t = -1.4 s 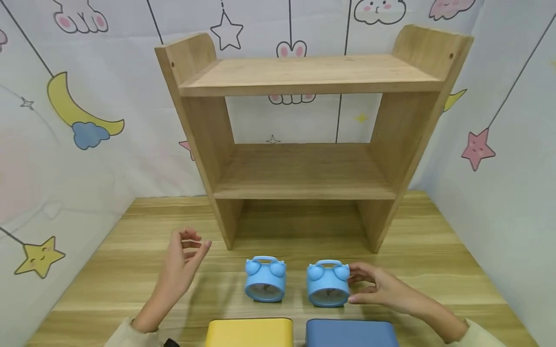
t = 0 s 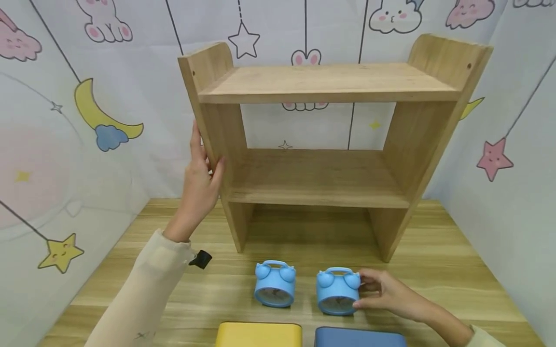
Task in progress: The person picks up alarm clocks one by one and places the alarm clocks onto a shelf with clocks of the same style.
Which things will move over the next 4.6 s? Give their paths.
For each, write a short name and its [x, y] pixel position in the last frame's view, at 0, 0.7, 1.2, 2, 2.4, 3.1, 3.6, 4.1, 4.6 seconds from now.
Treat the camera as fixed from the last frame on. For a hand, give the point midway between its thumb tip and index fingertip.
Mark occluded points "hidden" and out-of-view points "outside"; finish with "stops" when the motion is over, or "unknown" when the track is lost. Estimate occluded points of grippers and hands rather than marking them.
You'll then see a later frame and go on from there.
light blue twin-bell alarm clock: [338, 294] [339, 292] [340, 281] [337, 259] [333, 252] [318, 223] [310, 206] [300, 184] [291, 170]
right hand: [345, 292] [346, 289] [348, 278] [347, 256] [343, 248] [329, 219] [323, 199] [315, 176] [307, 153]

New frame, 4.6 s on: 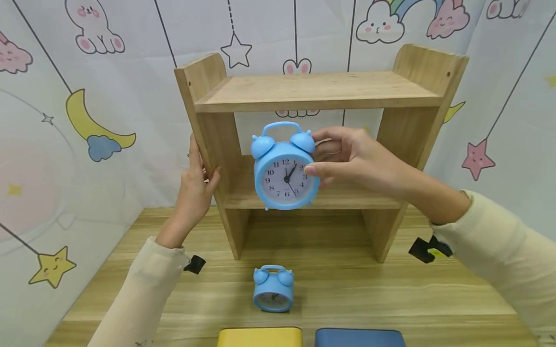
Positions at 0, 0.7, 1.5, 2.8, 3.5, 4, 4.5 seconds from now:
light blue twin-bell alarm clock: [286, 174] [277, 105] [260, 67] [253, 65] stops
right hand: [301, 158] [295, 90] [276, 51] [264, 46] [296, 53] [309, 132] [322, 182]

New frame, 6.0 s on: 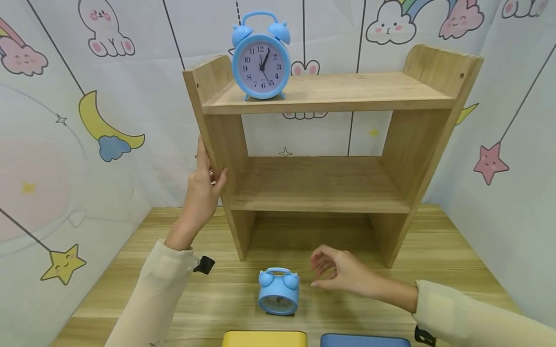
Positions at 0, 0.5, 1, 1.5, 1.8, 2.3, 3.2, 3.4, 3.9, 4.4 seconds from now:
light blue twin-bell alarm clock: [279, 294] [279, 294] [279, 294] [278, 294] [279, 293] [282, 291] [297, 279] [304, 277] [315, 271] [328, 264]
right hand: [305, 272] [293, 274] [283, 282] [283, 293] [284, 293] [287, 288] [303, 276] [308, 272] [320, 264] [332, 255]

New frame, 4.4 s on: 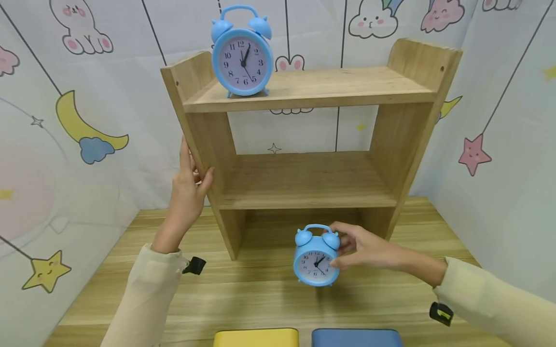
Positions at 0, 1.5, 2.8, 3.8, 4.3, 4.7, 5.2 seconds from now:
light blue twin-bell alarm clock: [316, 260] [343, 219] [360, 143] [365, 70] [367, 57] [362, 55] [358, 55]
right hand: [321, 250] [352, 205] [375, 129] [385, 48] [387, 28] [379, 29] [373, 25]

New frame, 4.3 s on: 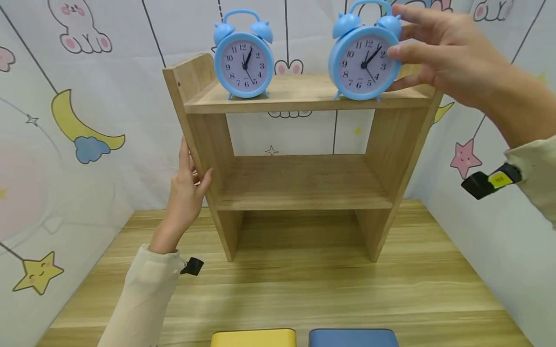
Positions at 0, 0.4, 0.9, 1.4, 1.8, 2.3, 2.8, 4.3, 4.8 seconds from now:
right hand: [385, 35] [377, 36] [371, 32] [370, 33] [392, 42] unknown

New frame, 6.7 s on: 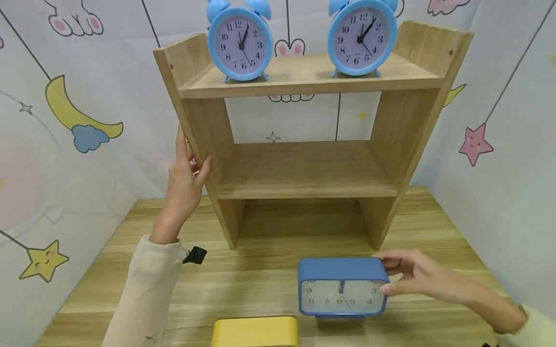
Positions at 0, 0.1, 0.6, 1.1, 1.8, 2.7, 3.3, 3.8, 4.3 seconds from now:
dark blue rectangular alarm clock: [343, 288] [340, 284] [329, 263] [322, 250] [308, 231] [290, 199] [282, 181] [272, 171] [265, 164]
right hand: [367, 274] [365, 270] [354, 250] [347, 235] [333, 215] [315, 184] [305, 168] [295, 157] [285, 149]

